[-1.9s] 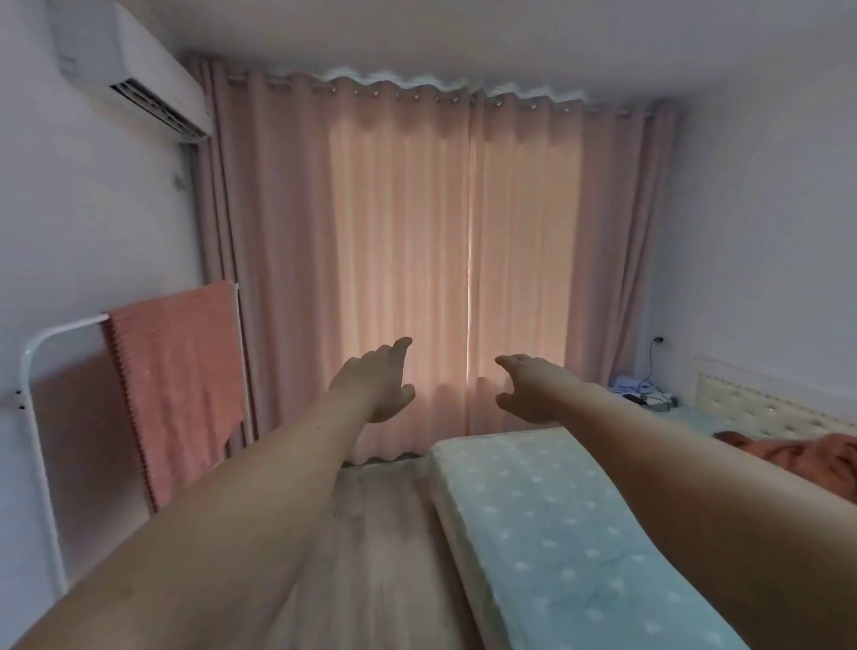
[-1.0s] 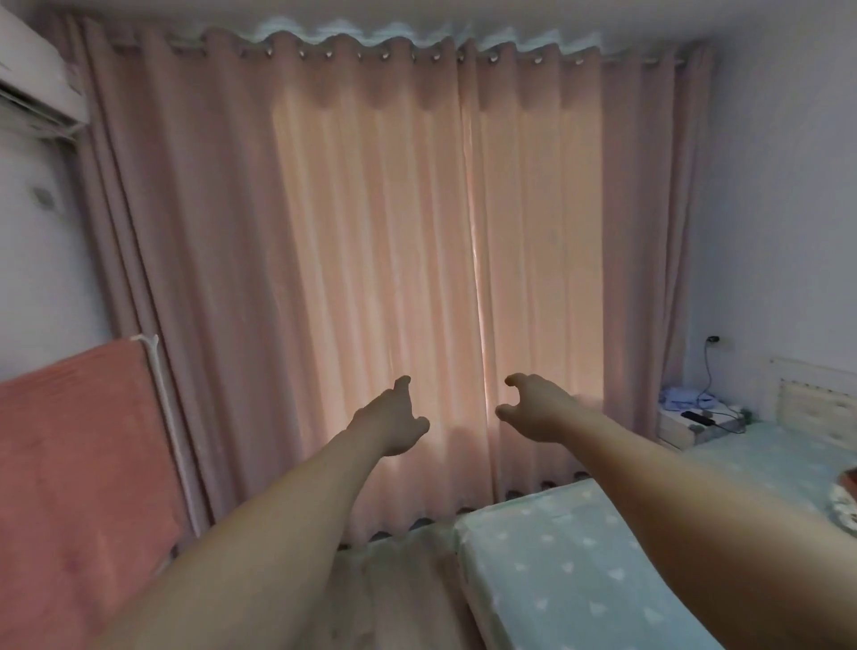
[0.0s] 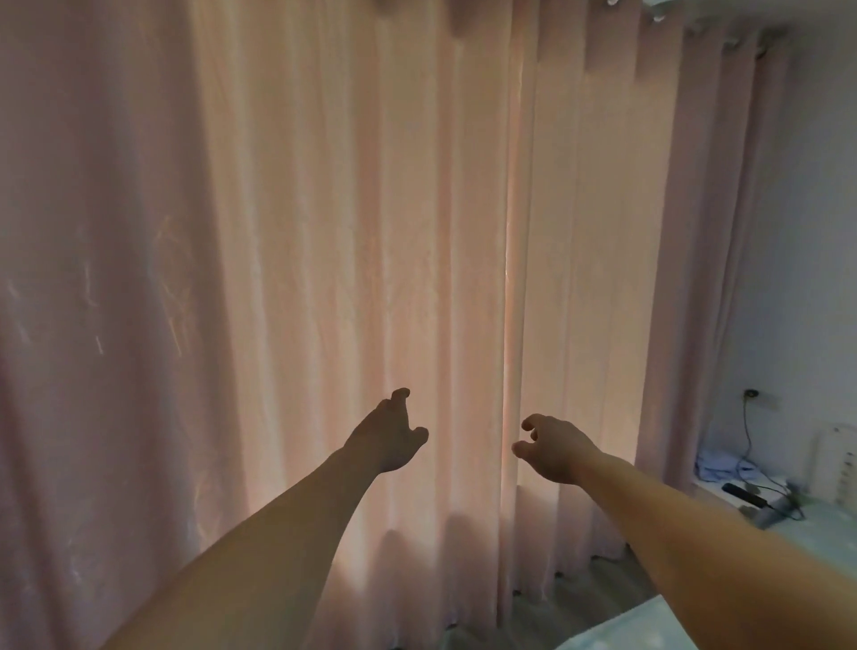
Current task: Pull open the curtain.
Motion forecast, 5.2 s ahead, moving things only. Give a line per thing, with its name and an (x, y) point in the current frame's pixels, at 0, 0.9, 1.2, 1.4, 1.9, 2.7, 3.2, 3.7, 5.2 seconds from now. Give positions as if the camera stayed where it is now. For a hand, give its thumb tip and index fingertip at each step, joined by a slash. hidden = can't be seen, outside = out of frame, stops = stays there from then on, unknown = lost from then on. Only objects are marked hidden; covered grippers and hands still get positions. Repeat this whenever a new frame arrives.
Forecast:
pink curtain panel: (268, 322) (268, 322) (361, 271) (328, 271) (308, 264) (232, 256) (80, 252) (75, 253) outside
left hand: (422, 425)/(403, 388) (367, 315)/(340, 292) (360, 308)/(343, 291) (353, 286)/(339, 280) (326, 288)/(321, 294) (245, 284)/(243, 279) (161, 299)/(168, 285) (151, 285)/(143, 269) outside
right hand: (515, 444)/(525, 425) (422, 320)/(437, 311) (391, 315)/(385, 322) (340, 316)/(328, 314) (383, 290)/(408, 278) (326, 275)/(321, 274) (177, 273)/(179, 289) (163, 277)/(179, 256) outside

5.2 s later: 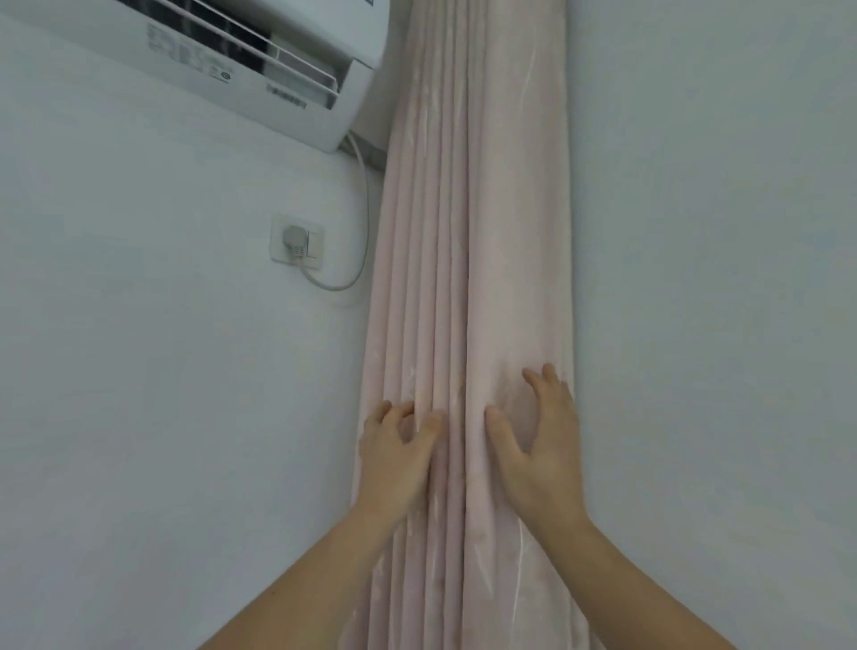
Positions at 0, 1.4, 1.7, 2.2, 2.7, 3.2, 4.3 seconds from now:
pink curtain panel: (469, 322) (468, 277) (477, 270) (457, 270) (452, 294) (459, 346) hidden
left hand: (439, 410)/(425, 406) (441, 364)/(402, 357) (457, 333)/(435, 342) (420, 338)/(414, 340) (422, 340)/(400, 341) (472, 341)/(439, 277) unknown
right hand: (494, 408)/(523, 371) (473, 357)/(504, 331) (507, 337)/(542, 334) (466, 334)/(457, 345) (464, 342)/(461, 366) (532, 393)/(562, 380) unknown

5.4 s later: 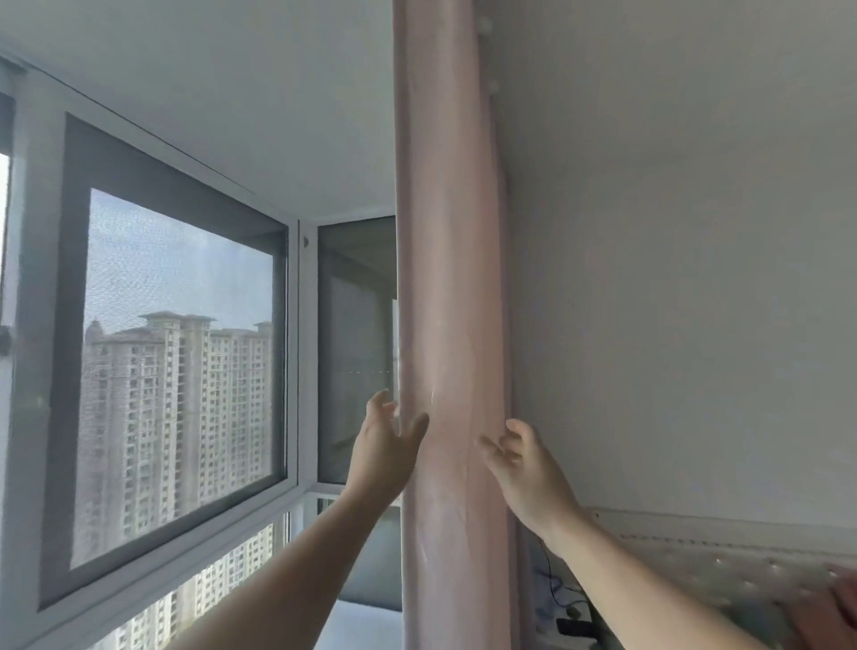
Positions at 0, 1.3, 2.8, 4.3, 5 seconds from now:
pink curtain panel: (453, 335) (466, 300) (509, 310) (505, 307) (506, 320)
left hand: (426, 410)/(384, 386) (449, 325)/(446, 342) (497, 321)/(498, 326) (496, 335)/(498, 340) (501, 335)/(499, 340)
right hand: (477, 431)/(506, 416) (477, 325)/(476, 349) (528, 327)/(529, 345) (525, 335)/(524, 350) (521, 338)/(517, 347)

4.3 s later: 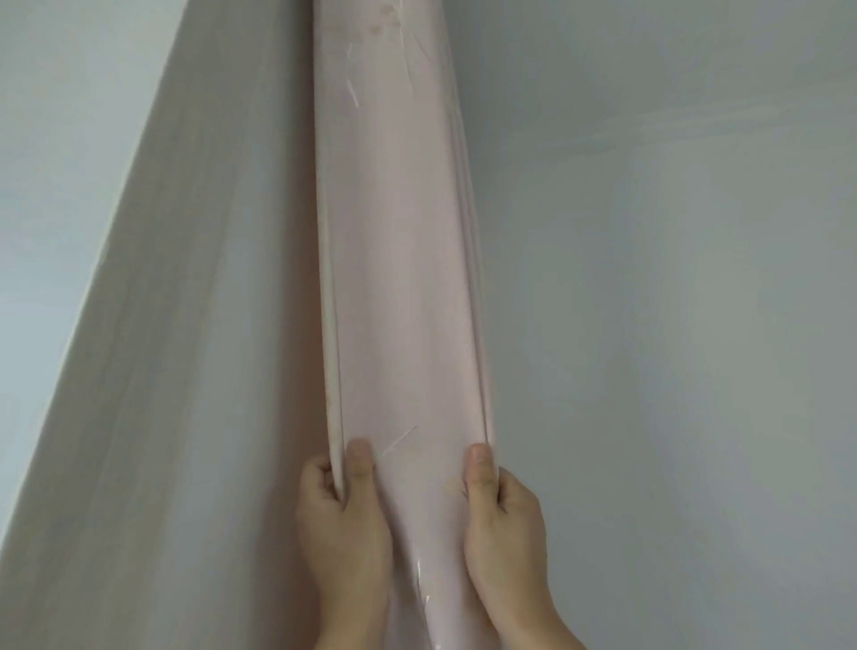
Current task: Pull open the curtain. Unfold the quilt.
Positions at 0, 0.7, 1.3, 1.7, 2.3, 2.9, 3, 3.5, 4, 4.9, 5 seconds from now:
pink curtain panel: (404, 328) (426, 384) (431, 443) (436, 586) outside outside outside hidden hidden hidden hidden
left hand: (356, 441)/(362, 464) (403, 435)/(400, 454) (424, 470)/(391, 454) (470, 607)/(414, 548) outside unknown
right hand: (481, 444)/(477, 512) (471, 449)/(460, 479) (465, 478)/(468, 504) (499, 595)/(516, 587) outside unknown

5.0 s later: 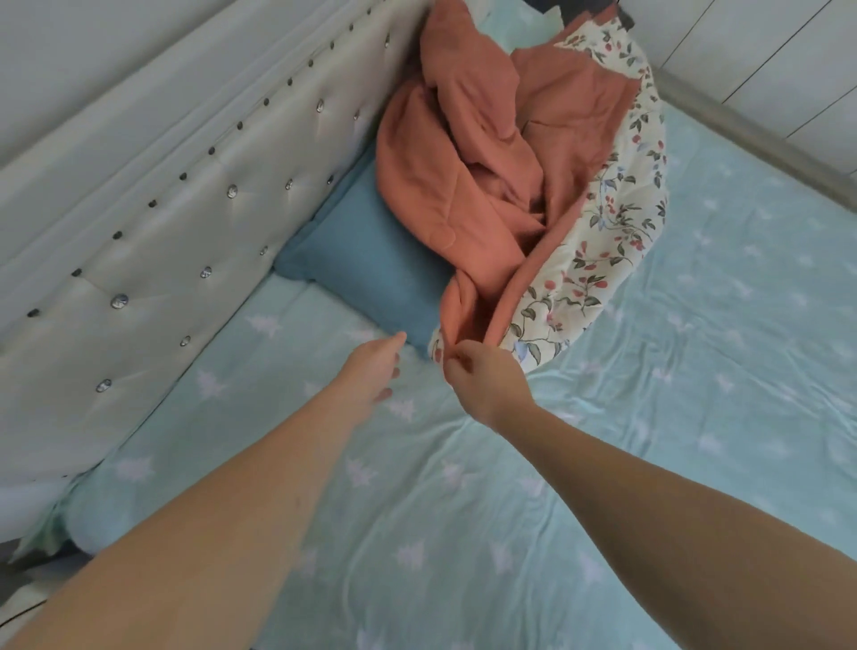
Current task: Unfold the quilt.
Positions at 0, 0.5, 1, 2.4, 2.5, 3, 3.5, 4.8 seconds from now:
orange and floral quilt: (522, 188) (581, 196) (694, 243) (643, 329) (633, 331) (607, 345) (633, 368) (730, 528)
left hand: (403, 335)/(404, 347) (548, 365)/(545, 368) (809, 530)/(805, 548) outside/(780, 585) unknown
right hand: (456, 364)/(460, 378) (626, 492)/(615, 510) outside outside outside unknown

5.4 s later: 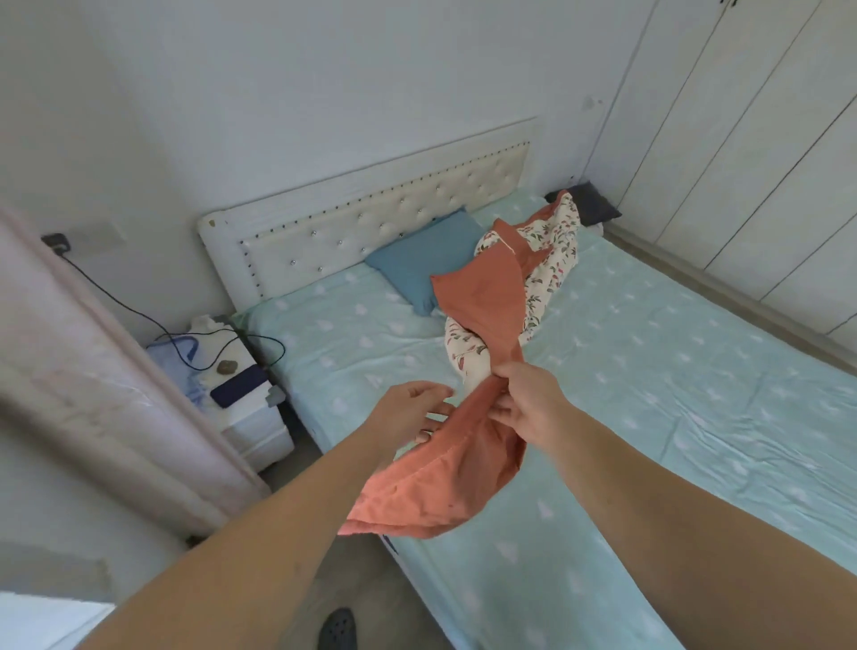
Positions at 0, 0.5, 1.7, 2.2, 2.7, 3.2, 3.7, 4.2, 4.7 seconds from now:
orange and floral quilt: (485, 342) (513, 371) (599, 467) (629, 525) (629, 525) (629, 525) (647, 555) (725, 549) (803, 568)
left hand: (447, 392)/(455, 396) (557, 542)/(563, 537) outside outside outside outside (708, 585)/(680, 587) outside outside
right hand: (492, 373)/(488, 369) (600, 496)/(589, 482) outside outside outside outside (807, 635)/(804, 636) (824, 576)/(808, 577) outside

